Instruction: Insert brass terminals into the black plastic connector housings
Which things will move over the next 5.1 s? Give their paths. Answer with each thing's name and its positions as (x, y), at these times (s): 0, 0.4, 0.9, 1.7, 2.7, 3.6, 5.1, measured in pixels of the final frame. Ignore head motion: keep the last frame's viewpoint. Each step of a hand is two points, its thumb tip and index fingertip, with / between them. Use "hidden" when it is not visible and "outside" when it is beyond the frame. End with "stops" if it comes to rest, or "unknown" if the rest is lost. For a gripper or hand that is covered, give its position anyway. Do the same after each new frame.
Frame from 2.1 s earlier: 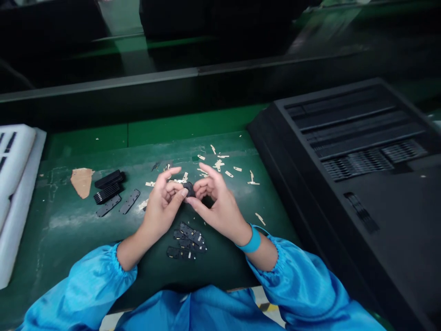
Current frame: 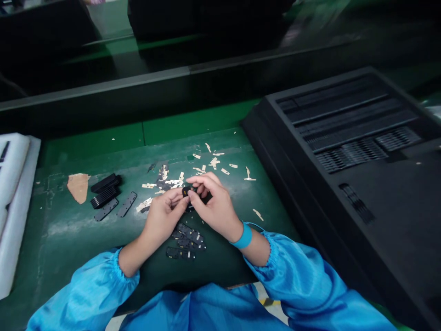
black plastic connector housing: (187, 190) (189, 194) (179, 198) (197, 245) hidden hidden hidden
bunch of assembled black housings: (186, 242) (186, 242) (186, 242) (183, 249) (186, 249) (187, 241) (198, 228)
left hand: (191, 197)/(195, 193) (191, 199)/(197, 194) (184, 202)/(183, 196) (176, 243)/(180, 228) (179, 254)/(179, 241) (182, 236)/(185, 228) (186, 238)/(194, 218)
right hand: (194, 191)/(188, 183) (189, 193)/(188, 191) (186, 209)/(191, 207) (196, 243)/(193, 245) (197, 248)/(194, 250) (196, 241)/(195, 243) unknown

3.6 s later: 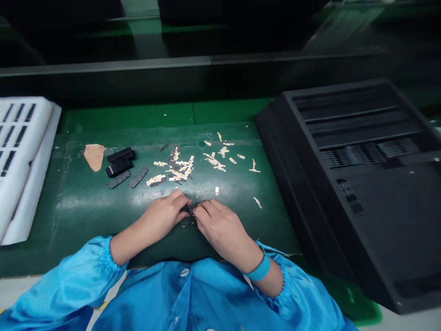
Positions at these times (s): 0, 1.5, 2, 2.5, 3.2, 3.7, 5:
bunch of assembled black housings: (190, 216) (201, 205) (360, 198) (356, 187) stops
left hand: (185, 212)/(188, 206) (190, 214)/(199, 196) (202, 232)/(208, 217) (168, 167)/(166, 167) (193, 160)/(189, 165) (199, 166)/(198, 169) (201, 166)/(198, 174)

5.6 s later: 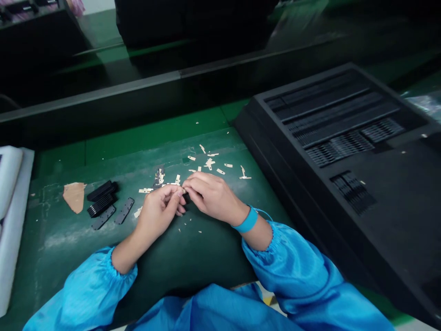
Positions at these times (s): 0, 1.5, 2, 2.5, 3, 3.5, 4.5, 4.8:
small brass and black terminal strip: (183, 188) (183, 185) (183, 185) (184, 188) (183, 191) (184, 190) (185, 192) (192, 185)
left hand: (184, 191)/(184, 200) (184, 187)/(185, 195) (183, 188)/(187, 193) (181, 193)/(185, 191) (179, 193)/(183, 196) (181, 192)/(185, 195) (178, 191)/(179, 194) (179, 178)/(177, 185)
right hand: (188, 187)/(182, 192) (185, 187)/(186, 189) (187, 188)/(186, 191) (190, 191)/(190, 198) (189, 194)/(190, 200) (191, 196)/(190, 199) (192, 194)/(192, 197) (199, 186)/(200, 190)

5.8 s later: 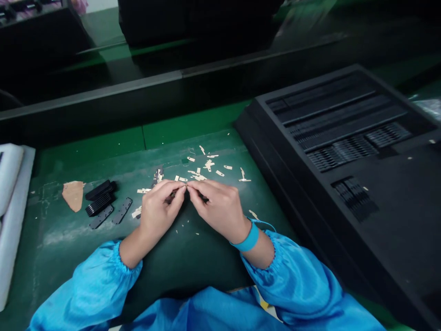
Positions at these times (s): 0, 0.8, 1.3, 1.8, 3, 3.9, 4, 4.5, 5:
left hand: (182, 189)/(185, 188) (182, 190)/(187, 187) (182, 189)/(185, 187) (182, 195)/(189, 191) (184, 196)/(190, 192) (173, 191)/(178, 188) (173, 196)/(179, 194) (178, 202)/(183, 200) (182, 205)/(190, 194)
right hand: (192, 188)/(185, 189) (191, 186)/(181, 187) (196, 182)/(189, 184) (194, 189)/(190, 196) (197, 189)/(193, 199) (218, 175)/(213, 177) (215, 177)/(205, 173) (185, 190)/(190, 200) (185, 195)/(194, 202)

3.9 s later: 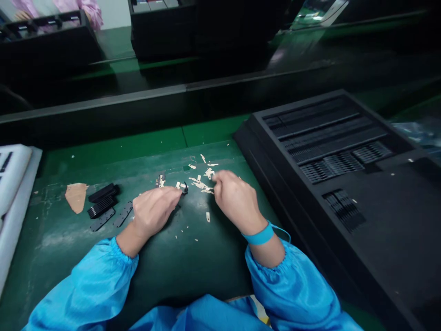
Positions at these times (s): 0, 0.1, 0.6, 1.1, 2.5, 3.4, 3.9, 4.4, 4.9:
black plastic connector housing: (123, 214) (123, 214) (123, 214) (123, 214) (186, 195) stops
left hand: (175, 196)/(180, 193) (176, 200)/(181, 199) (180, 206)/(185, 204) (184, 209)/(192, 199) (188, 204)/(186, 190) (187, 205)/(187, 191) (187, 205)/(186, 191) (188, 205)/(188, 192) (187, 203)/(187, 197)
right hand: (219, 183)/(213, 185) (215, 184)/(206, 180) (188, 195)/(191, 205) (187, 200)/(195, 207) (192, 196)/(194, 200) stops

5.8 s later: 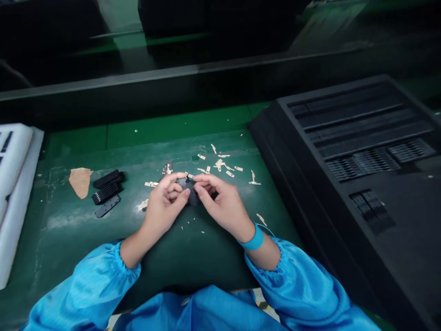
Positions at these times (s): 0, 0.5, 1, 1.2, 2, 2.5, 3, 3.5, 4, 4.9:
small brass and black terminal strip: (189, 178) (190, 187) (189, 191) (189, 191) (191, 192) (190, 192) hidden hidden hidden hidden
left hand: (190, 190)/(185, 176) (191, 195)/(190, 182) (190, 191)/(189, 185) (189, 192)/(189, 185) (190, 192)/(189, 187) (189, 192)/(188, 186) (187, 196)/(190, 187) stops
right hand: (197, 188)/(191, 183) (197, 189)/(192, 191) (196, 194)/(187, 195) (196, 194)/(188, 196) (197, 192)/(192, 195) stops

